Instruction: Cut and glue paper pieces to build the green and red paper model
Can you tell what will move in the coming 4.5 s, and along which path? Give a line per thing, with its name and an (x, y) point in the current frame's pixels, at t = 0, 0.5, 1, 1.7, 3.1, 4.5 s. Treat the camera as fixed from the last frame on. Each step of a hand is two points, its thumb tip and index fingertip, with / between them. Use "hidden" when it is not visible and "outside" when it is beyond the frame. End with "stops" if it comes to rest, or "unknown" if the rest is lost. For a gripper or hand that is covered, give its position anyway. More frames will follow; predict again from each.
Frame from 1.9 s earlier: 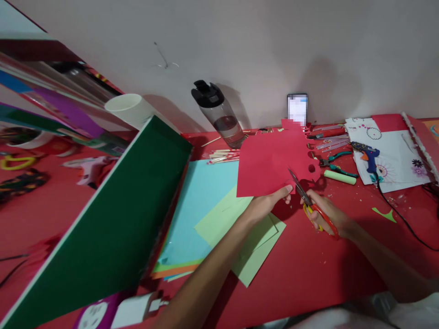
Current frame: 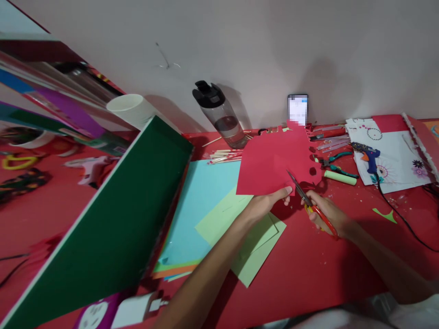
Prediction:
red paper sheet with cut edges: (273, 162) (277, 162) (277, 162) (277, 162) (277, 161) (282, 161)
left hand: (294, 185)/(285, 205) (295, 188)/(282, 206) (296, 188)/(282, 205) (294, 188)/(283, 205) (295, 188)/(282, 206) (291, 195)/(275, 207)

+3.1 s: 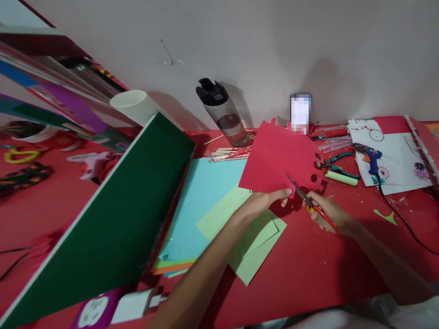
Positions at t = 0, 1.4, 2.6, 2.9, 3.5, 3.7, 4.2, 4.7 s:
red paper sheet with cut edges: (279, 160) (284, 160) (288, 164) (295, 161) (302, 156) (302, 156) (302, 156) (305, 162)
left hand: (297, 187)/(283, 205) (292, 194)/(276, 206) (289, 201)/(272, 209) (289, 190)/(279, 194) (294, 177)/(287, 170) (294, 178)/(285, 175) (297, 179)/(288, 173) (297, 181)/(289, 170)
right hand: (304, 216)/(304, 209) (304, 219)/(306, 211) (305, 225)/(308, 215) (305, 216)/(305, 210) (302, 212)/(302, 204) (302, 209)/(302, 204) (300, 214)/(302, 204) (302, 218)/(306, 206)

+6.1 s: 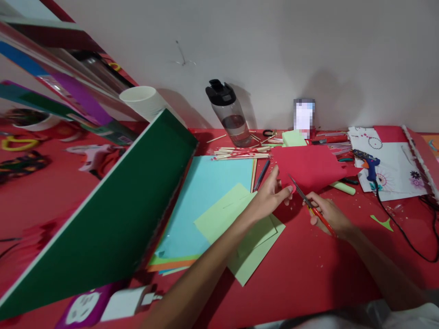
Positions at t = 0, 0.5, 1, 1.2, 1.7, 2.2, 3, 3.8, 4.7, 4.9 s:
scissors with red and yellow handles: (308, 202) (308, 202) (308, 200) (311, 201) (315, 194) (309, 194) (301, 191) (304, 187) stops
red paper sheet with cut edges: (309, 167) (313, 170) (315, 170) (314, 167) (323, 165) (333, 177) (323, 172) (323, 168) (322, 166) (322, 165)
left hand: (299, 187)/(292, 168) (300, 190)/(294, 167) (298, 181)/(295, 174) (298, 179)/(294, 175) (310, 179)/(301, 142) (308, 170)/(308, 152) (295, 166)/(287, 176) (299, 164)/(294, 174) stops
right hand: (306, 220)/(306, 209) (302, 221)/(306, 210) (306, 218)/(305, 211) (307, 212)/(304, 210) (312, 205)/(311, 210) (303, 196)/(295, 196) (291, 198)/(294, 196) (296, 194)/(296, 193) (298, 199)/(301, 191) (299, 199)/(302, 192)

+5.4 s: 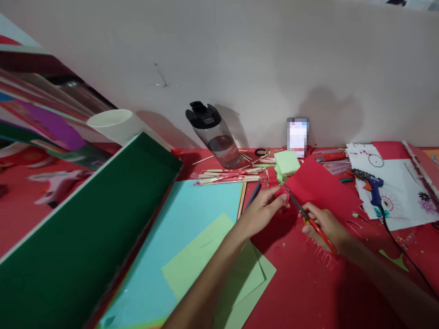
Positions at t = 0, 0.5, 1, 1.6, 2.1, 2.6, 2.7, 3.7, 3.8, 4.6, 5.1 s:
right hand: (297, 228)/(303, 223) (296, 226)/(301, 221) (301, 222)/(300, 215) (299, 228)/(301, 216) (304, 229)/(302, 216) (306, 226)/(303, 216) (305, 226)/(303, 216) (305, 225)/(304, 216) stops

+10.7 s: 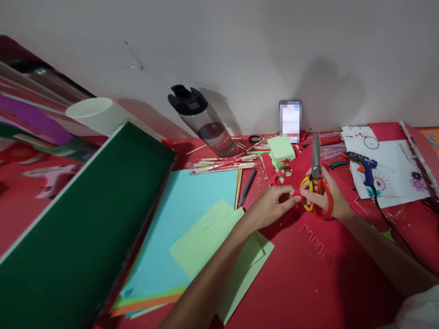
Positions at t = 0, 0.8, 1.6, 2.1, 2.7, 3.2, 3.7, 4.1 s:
scissors with red and yellow handles: (316, 177) (315, 177) (299, 194) stops
small red paper cutout: (297, 195) (290, 181) (280, 173) stops
left hand: (303, 197)/(291, 208) (296, 181)/(292, 196) (286, 172)/(284, 186) stops
right hand: (299, 194)/(308, 178) (299, 193)/(306, 177) (291, 206)/(292, 199) (293, 204)/(293, 200) (294, 204)/(293, 199) (293, 205)/(293, 199) (293, 208)/(293, 200) (295, 209)/(295, 200)

